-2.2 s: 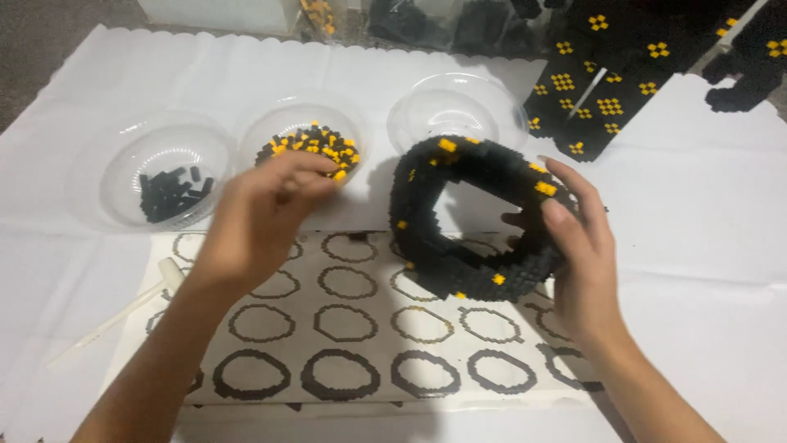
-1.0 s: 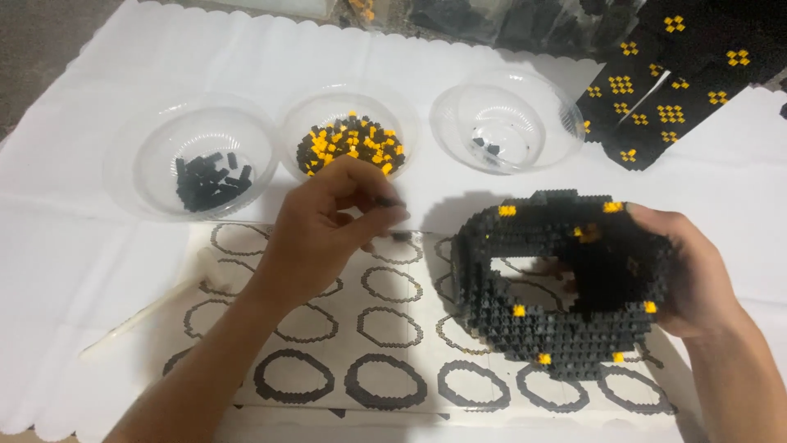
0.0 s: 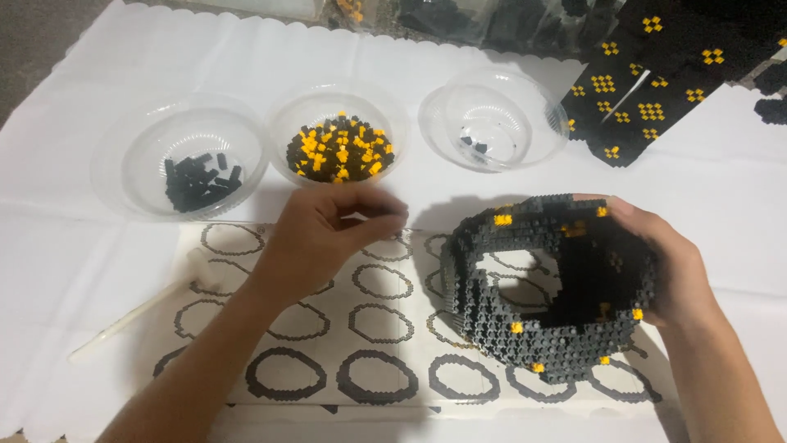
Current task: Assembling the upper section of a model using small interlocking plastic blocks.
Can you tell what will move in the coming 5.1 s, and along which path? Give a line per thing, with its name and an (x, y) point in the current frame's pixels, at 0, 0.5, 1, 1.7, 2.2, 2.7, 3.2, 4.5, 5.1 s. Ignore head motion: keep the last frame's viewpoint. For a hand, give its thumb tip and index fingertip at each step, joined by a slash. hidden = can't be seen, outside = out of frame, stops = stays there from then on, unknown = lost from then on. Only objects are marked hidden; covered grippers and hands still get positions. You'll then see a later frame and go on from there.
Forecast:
black and yellow ring-shaped block model: (550, 287) (552, 280) (548, 270) (601, 329) (601, 329) (601, 329) (601, 329) (562, 239) (558, 237)
small black block: (383, 208) (387, 206) (391, 205) outside hidden (783, 300) (544, 262) (499, 187) (481, 203)
left hand: (400, 224)/(406, 213) (366, 264)/(392, 266) (392, 219)/(396, 197) (724, 229)/outside unknown
right hand: (619, 204)/(565, 203) (628, 205)/(573, 196) (610, 196)/(570, 223) (696, 236)/outside (726, 239)/outside (760, 311)/outside (554, 276)/(564, 252) (694, 157)/(608, 160) (694, 183)/(624, 153)

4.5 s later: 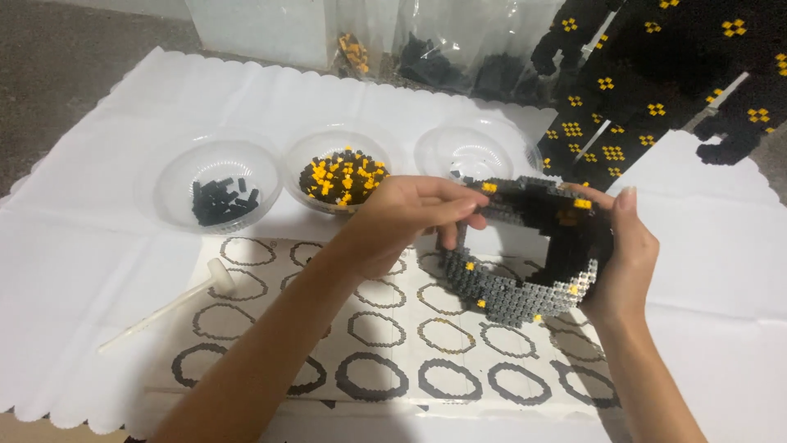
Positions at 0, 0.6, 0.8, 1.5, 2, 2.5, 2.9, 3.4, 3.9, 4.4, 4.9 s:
small black block: (477, 209) (464, 222) (457, 218) (444, 196) (446, 198) (491, 247) (425, 175) (437, 187) (448, 204) (441, 198) (442, 196)
left hand: (471, 209)/(483, 202) (451, 223)/(467, 219) (444, 216)/(463, 216) (432, 200)/(447, 190) (447, 214)/(448, 198) (494, 269)/(498, 245) (419, 187)/(429, 171) (428, 195)/(442, 190) (443, 213)/(449, 202) (436, 208)/(443, 195) (433, 202)/(446, 197)
right hand: (626, 188)/(567, 191) (630, 209)/(584, 187) (641, 218)/(569, 195) (613, 229)/(569, 200) (616, 232)/(566, 202) (619, 230)/(568, 203) (617, 229)/(567, 203) (630, 229)/(569, 206) stops

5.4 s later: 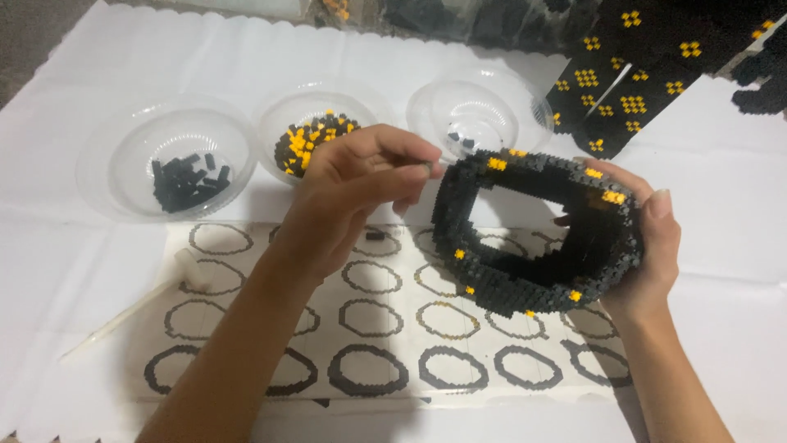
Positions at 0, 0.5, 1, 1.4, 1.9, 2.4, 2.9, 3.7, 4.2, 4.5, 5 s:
small black block: (429, 166) (445, 172) (451, 175) (453, 179) (459, 182) (459, 181) (461, 173) (469, 181) stops
left hand: (420, 179)/(431, 163) (431, 179)/(452, 159) (436, 181)/(454, 161) (437, 184)/(455, 166) (444, 190)/(460, 175) (449, 189)/(467, 171) (444, 173)/(469, 171) (455, 186)/(474, 170) (459, 193)/(479, 175) stops

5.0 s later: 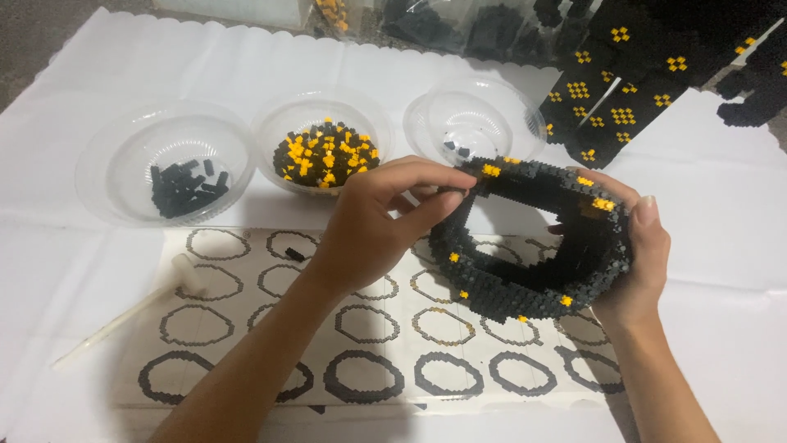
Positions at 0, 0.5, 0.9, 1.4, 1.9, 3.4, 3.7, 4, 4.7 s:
small black block: (467, 192) (472, 194) (476, 200) (477, 208) (485, 217) (478, 208) (477, 209) (494, 226) hidden
left hand: (455, 199)/(471, 184) (461, 200)/(476, 187) (464, 207)/(478, 194) (469, 215)/(483, 202) (477, 225)/(489, 210) (470, 215)/(481, 205) (470, 218)/(481, 204) (486, 233)/(496, 224) (584, 246)/(592, 243)

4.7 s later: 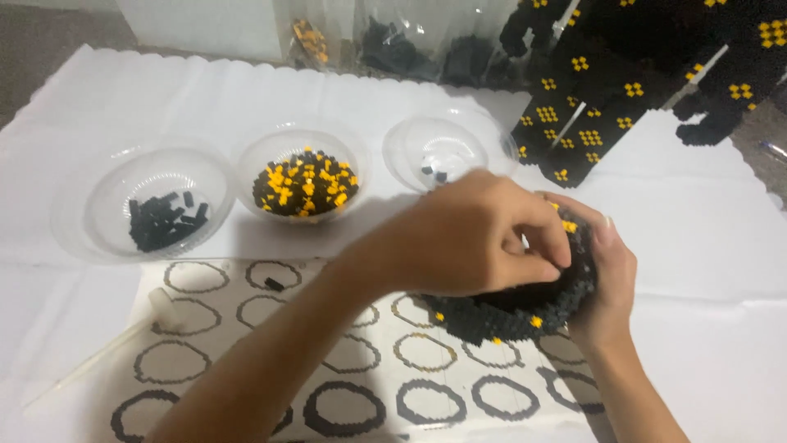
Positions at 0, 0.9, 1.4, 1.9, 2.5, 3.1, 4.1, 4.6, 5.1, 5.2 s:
small black block: hidden hidden hidden hidden hidden (439, 265) (447, 283) (456, 282) (472, 278) (480, 275)
left hand: (548, 271)/(555, 268) (551, 274)/(556, 278) (549, 278)/(550, 289) (536, 280)/(545, 283) (384, 264)/(401, 286) (418, 248)/(433, 268) (417, 264)/(443, 283) (432, 274)/(450, 289) (457, 282)/(473, 287) (462, 278)/(477, 280)
right hand: (602, 224)/(549, 206) (602, 225)/(548, 206) (597, 229)/(545, 206) (601, 229)/(545, 205) (604, 225)/(548, 205) (599, 226)/(547, 206) (601, 224)/(550, 202) (603, 223)/(548, 203) (615, 218)/(544, 202) (621, 216)/(544, 202)

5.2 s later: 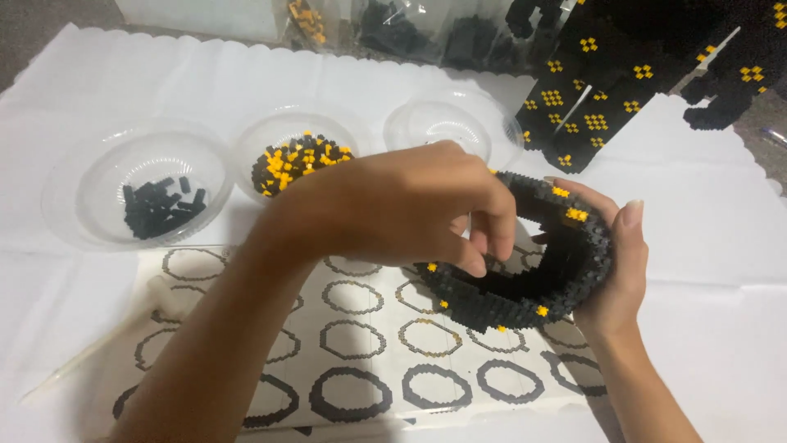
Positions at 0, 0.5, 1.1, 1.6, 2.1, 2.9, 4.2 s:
small black block: (491, 262) (504, 271) hidden hidden hidden hidden hidden
left hand: (472, 265)/(488, 267) (489, 276)/(498, 277) (576, 275)/(579, 278) (585, 285)/(586, 295) (568, 289)/(570, 299) (567, 294)/(565, 310) (596, 306)/(594, 310)
right hand: (635, 201)/(553, 188) (638, 204)/(553, 190) (644, 206)/(555, 193) (644, 204)/(553, 194) (646, 210)/(557, 194) (662, 231)/(552, 197) (670, 222)/(554, 197)

